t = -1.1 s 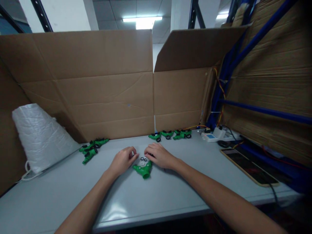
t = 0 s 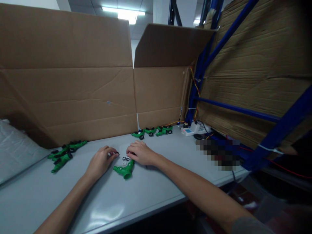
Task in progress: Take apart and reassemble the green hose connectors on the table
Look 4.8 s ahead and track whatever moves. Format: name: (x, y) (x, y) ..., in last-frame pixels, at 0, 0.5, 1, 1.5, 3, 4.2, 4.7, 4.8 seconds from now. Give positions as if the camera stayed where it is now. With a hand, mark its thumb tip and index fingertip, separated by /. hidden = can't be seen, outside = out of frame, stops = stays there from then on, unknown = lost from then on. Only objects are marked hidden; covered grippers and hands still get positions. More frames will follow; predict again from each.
green Y-shaped hose connector body: (125, 170) (125, 170) (125, 170) (125, 170) (130, 172) (121, 152) (117, 150) (117, 152)
small black valve knob: (117, 154) (118, 147) (122, 148) (123, 148) (126, 147) (127, 145) (125, 146) (124, 147)
left hand: (118, 155)/(117, 154) (118, 150)/(118, 147) (120, 152)/(121, 149) (121, 153)/(123, 150) (127, 174)/(122, 168) (119, 153)/(118, 152) (114, 147)/(118, 149) (116, 148)/(120, 150)
right hand: (127, 156)/(129, 156) (126, 153)/(126, 152) (124, 154)/(125, 154) (125, 151)/(124, 150) (127, 149)/(129, 147) (128, 146)/(129, 145) (126, 149)/(127, 147) (126, 148)/(127, 147)

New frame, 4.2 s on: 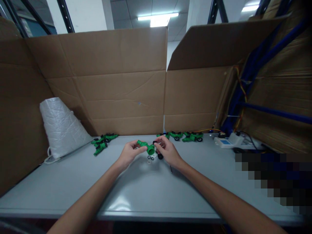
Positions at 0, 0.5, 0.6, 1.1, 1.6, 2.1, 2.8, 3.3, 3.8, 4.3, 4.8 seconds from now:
small black valve knob: (155, 142) (152, 143) (152, 144) (153, 144) (152, 145) (150, 146) (150, 145) (150, 145) (150, 146) (151, 146) (151, 149)
left hand: (147, 148)/(145, 148) (143, 142)/(145, 145) (145, 143)/(147, 146) (148, 145)/(149, 146) (148, 146)/(150, 146) (147, 146)/(149, 146) (147, 145)/(151, 146) (148, 146)/(151, 145) stops
right hand: (155, 144)/(156, 143) (154, 146)/(154, 144) (153, 145)/(154, 144) (155, 143)/(155, 143) (154, 144)/(154, 145) (151, 149)/(153, 148) (152, 147)/(154, 146) (151, 148)/(154, 145) (151, 148)/(153, 146) (151, 147)/(153, 148) (152, 147)/(155, 155)

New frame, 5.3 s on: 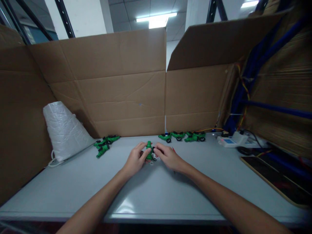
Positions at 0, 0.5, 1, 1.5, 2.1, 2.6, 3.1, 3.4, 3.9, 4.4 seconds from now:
green Y-shaped hose connector body: (149, 151) (148, 149) (148, 149) (147, 152) (148, 157) (149, 157) (149, 156) (152, 156) (153, 154) (155, 155)
left hand: (151, 150)/(153, 146) (152, 153)/(150, 143) (153, 154)/(152, 144) (151, 149)/(148, 146) (152, 149)/(149, 149) (152, 150)/(148, 151) (153, 149)/(149, 150) (154, 150)/(151, 149) (152, 148)/(152, 145) (154, 151)/(155, 148)
right hand: (155, 149)/(158, 155) (153, 149)/(157, 155) (154, 151)/(156, 155) (154, 148)/(152, 146) (154, 147)/(153, 151) (154, 147)/(157, 151) (155, 146)/(156, 151) (155, 146)/(154, 148) (156, 143)/(154, 143) (154, 147)/(154, 148)

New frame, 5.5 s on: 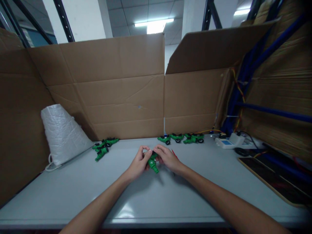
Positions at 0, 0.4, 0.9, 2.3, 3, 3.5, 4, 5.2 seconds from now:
green Y-shaped hose connector body: (153, 162) (153, 163) (153, 163) (153, 164) (153, 163) (154, 161) (151, 156) (147, 151)
left hand: (151, 151)/(150, 152) (151, 152)/(150, 155) (151, 152)/(151, 155) (153, 152)/(147, 156) (153, 153)/(150, 157) (152, 152)/(150, 154) (148, 148)/(150, 157) (147, 145)/(149, 150)

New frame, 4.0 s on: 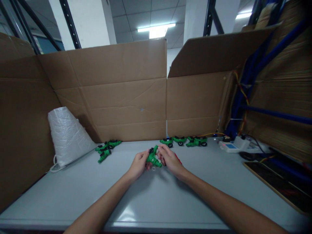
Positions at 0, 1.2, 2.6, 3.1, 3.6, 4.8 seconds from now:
green Y-shaped hose connector body: (153, 158) (150, 154) stops
left hand: (151, 150)/(153, 160) (150, 147)/(151, 153) stops

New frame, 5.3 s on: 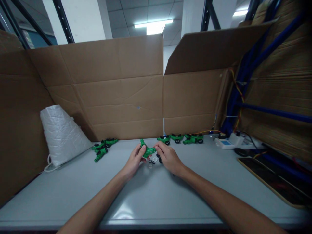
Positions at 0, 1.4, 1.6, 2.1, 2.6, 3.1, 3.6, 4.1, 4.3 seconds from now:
green Y-shaped hose connector body: (147, 151) (147, 151) (147, 151) (147, 151) (147, 152) (145, 153) (143, 151) stops
left hand: (147, 147)/(148, 150) (144, 145)/(149, 151) (146, 147)/(148, 151) (146, 147)/(147, 150) (146, 147)/(148, 151) (152, 152)/(148, 152) (149, 149)/(144, 151) stops
right hand: (157, 148)/(155, 152) (157, 147)/(155, 150) (157, 147)/(155, 150) (157, 147)/(154, 151) (157, 148)/(155, 150) (156, 149)/(153, 151) (158, 150)/(157, 151) (160, 153)/(156, 153) (158, 155)/(156, 153)

